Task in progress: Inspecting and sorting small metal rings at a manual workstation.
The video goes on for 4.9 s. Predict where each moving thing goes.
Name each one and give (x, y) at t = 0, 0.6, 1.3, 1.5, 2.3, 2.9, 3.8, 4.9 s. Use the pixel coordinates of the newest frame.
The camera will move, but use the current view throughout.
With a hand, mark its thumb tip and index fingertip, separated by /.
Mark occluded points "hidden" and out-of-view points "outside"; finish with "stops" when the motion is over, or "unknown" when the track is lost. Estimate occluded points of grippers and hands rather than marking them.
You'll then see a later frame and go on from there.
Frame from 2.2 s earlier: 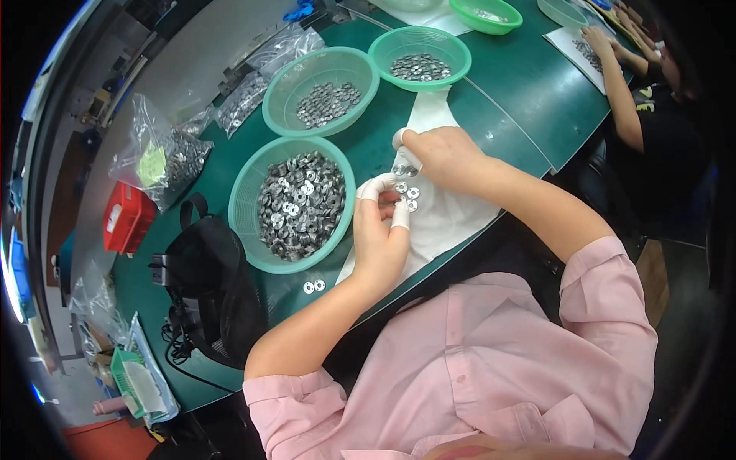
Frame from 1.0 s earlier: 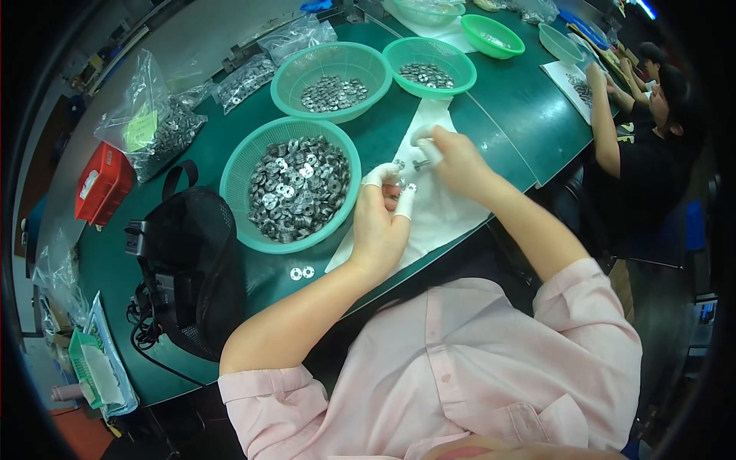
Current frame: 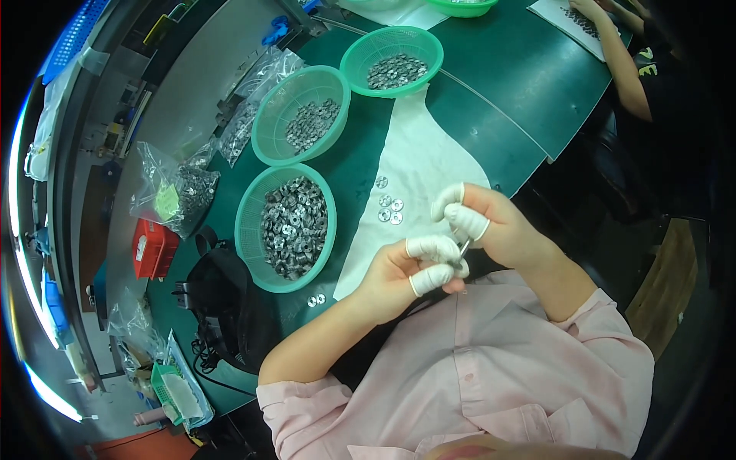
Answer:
metal pin gauge: (465, 247) (543, 163) (494, 209) (479, 223) (435, 197) (431, 219) (423, 259) (504, 235)
small silver ring: (381, 182) (381, 182) hidden hidden (433, 190) (436, 208) (441, 239) hidden
left hand: (444, 273)/(453, 253) (454, 239)/(451, 237) (388, 180)/(387, 168) (385, 189)/(384, 179) (429, 258)/(433, 242) (404, 264)/(409, 247) (416, 275)/(409, 250) (346, 168)/(340, 136)
right hand: (451, 212)/(439, 219) (540, 132)/(529, 133) (498, 173)/(486, 173) (481, 195)/(473, 192) (434, 178)/(427, 166) (403, 197)/(398, 189) (416, 234)/(404, 239) (507, 200)/(495, 202)

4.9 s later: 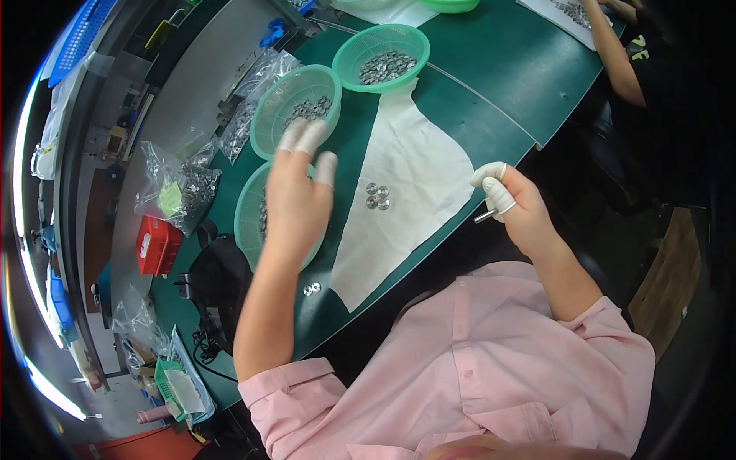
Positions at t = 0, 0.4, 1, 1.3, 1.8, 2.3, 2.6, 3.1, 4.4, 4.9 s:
metal pin gauge: (484, 216) (431, 215) hidden hidden hidden hidden (380, 199) (404, 188) (383, 259) hidden
small silver ring: (371, 189) (371, 189) hidden hidden hidden hidden (399, 188) (423, 176) (398, 248) hidden
left hand: (328, 156)/(322, 127) (381, 229)/(371, 198) (353, 241)/(344, 226) (355, 243)/(347, 226) (351, 244)/(343, 227) (353, 244)/(346, 225) (363, 250)/(357, 234) (351, 248)/(344, 231) (379, 262)/(373, 244) (389, 273)/(395, 262)
right hand: (486, 182)/(474, 185) (428, 187)/(423, 179) (355, 201)/(346, 192) (352, 205)/(348, 199) (349, 207)/(346, 200) (352, 207)/(345, 195) (376, 191)/(359, 180) (404, 182)/(394, 173) (386, 260)/(374, 251) (381, 281)/(375, 268)

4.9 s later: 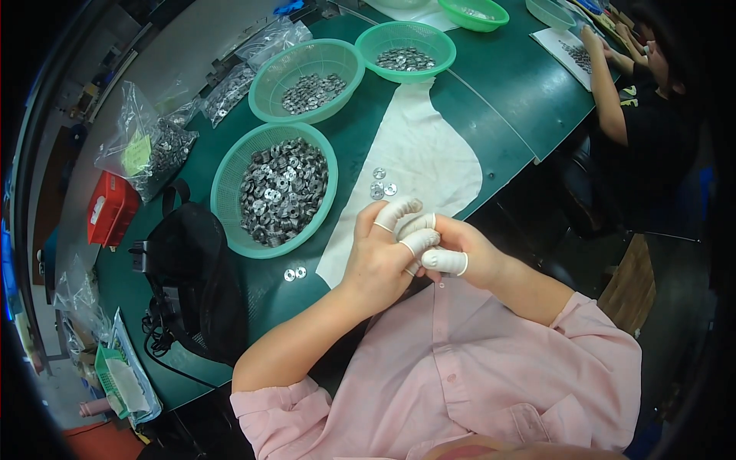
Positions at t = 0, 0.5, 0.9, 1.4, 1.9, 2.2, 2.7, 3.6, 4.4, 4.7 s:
metal pin gauge: hidden hidden hidden hidden hidden hidden (473, 247) hidden (554, 249) (521, 249)
small silver ring: hidden hidden hidden hidden hidden (421, 222) (462, 242) hidden hidden hidden
left hand: (417, 251)/(433, 236) (413, 257)/(425, 241) (418, 263)/(429, 248) (425, 257)/(431, 238) (430, 259)/(432, 240) (425, 252)/(426, 231) (464, 261)/(465, 217) (529, 307)/(536, 300) (463, 286)/(457, 310) (456, 36)/(447, 35)
right hand: (422, 254)/(408, 242) (411, 253)/(407, 252) (423, 256)/(415, 252) (427, 237)/(419, 253) (425, 237)/(421, 256) (425, 237)/(420, 233) (478, 231)/(467, 227) (528, 274)/(518, 281) (556, 229)/(550, 229) (526, 234)/(519, 228)

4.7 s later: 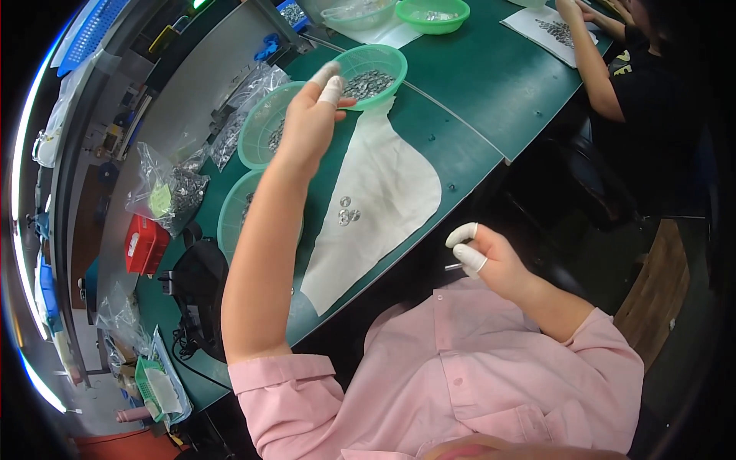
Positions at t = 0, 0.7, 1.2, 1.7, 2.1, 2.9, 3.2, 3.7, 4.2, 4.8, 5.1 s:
metal pin gauge: (453, 267) (374, 233) hidden hidden hidden hidden hidden (338, 223) hidden hidden hidden
small silver ring: (344, 215) (344, 215) hidden hidden hidden (358, 258) hidden hidden hidden hidden hidden
left hand: (338, 81)/(344, 76) (331, 247)/(324, 225) (317, 257)/(300, 233) (319, 263)/(302, 236) (315, 265)/(295, 238) (327, 284)/(321, 262) (325, 306)/(339, 295) (246, 175)/(240, 159) (317, 265)/(321, 257) (308, 277)/(310, 262) (306, 290)/(306, 277)
right hand: (457, 252)/(452, 246) (376, 214)/(371, 207) (325, 213)/(313, 206) (325, 227)/(320, 220) (320, 223)/(317, 215) (317, 254)/(312, 254) (331, 263)/(325, 261) (335, 206)/(335, 196) (311, 199)/(307, 193) (298, 211)/(292, 206) (293, 219)/(286, 216)

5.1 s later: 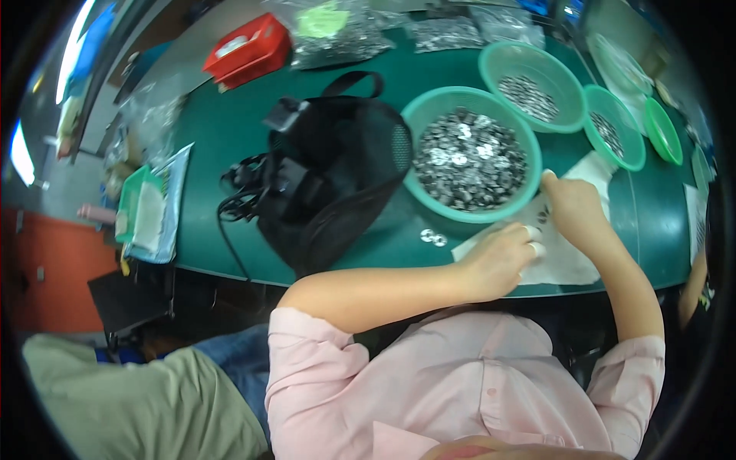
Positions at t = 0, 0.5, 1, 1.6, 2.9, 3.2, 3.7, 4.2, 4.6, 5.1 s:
metal pin gauge: hidden hidden hidden hidden (581, 204) (601, 222) (609, 234) (618, 248) (614, 272) (605, 306)
small silver ring: hidden hidden hidden hidden (570, 204) (595, 224) (598, 233) (601, 243) (589, 281) (579, 303)
left hand: (519, 263)/(539, 256) (536, 278)/(555, 275) (543, 256)/(558, 254) (528, 254)/(548, 247) (541, 250)/(551, 248) (542, 248)/(552, 246) (544, 245)/(555, 240) (559, 256)/(571, 248) (611, 292)/(621, 274) (600, 315)/(610, 300)
right hand: (557, 196)/(551, 185) (573, 209)/(571, 203) (567, 199)/(566, 193) (559, 195)/(558, 187) (585, 191)/(584, 181) (607, 215)/(605, 200) (602, 212)/(599, 198) (627, 229)/(622, 224) (621, 261)/(614, 259) (613, 280)/(608, 278)

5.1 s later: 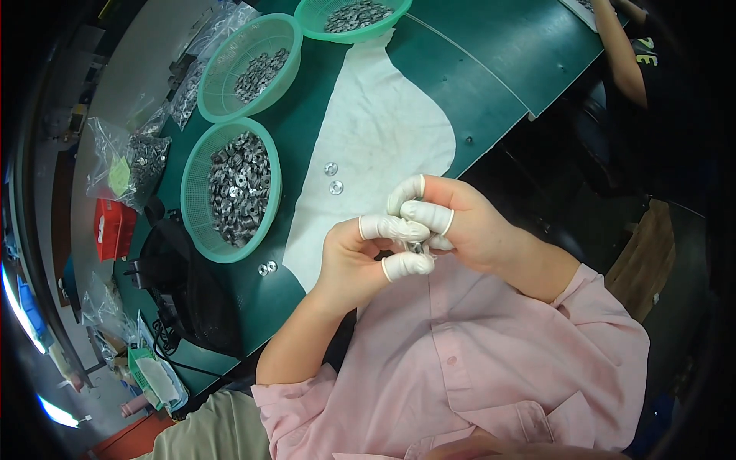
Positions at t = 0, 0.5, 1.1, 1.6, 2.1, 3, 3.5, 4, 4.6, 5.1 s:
metal pin gauge: (425, 244) (437, 290) (483, 234) (473, 242) (456, 268) (465, 264) (453, 275) (450, 273) (415, 249) (309, 191)
left hand: (421, 265)/(422, 234) (420, 317)/(431, 310) (331, 20)/outside (394, 240)/(390, 212) (390, 255)/(384, 230) (395, 246)/(389, 223) (391, 247)/(386, 226) (390, 246)/(385, 226) (378, 246)/(375, 230) (342, 255)/(335, 243)
right hand: (412, 201)/(398, 208) (423, 269)/(411, 265) (479, 203)/(472, 203) (475, 213)/(466, 210) (457, 241)/(449, 236) (466, 235)/(457, 232) (454, 246)/(445, 244) (448, 244)/(441, 240) (417, 218)/(407, 209) (298, 172)/(290, 158)

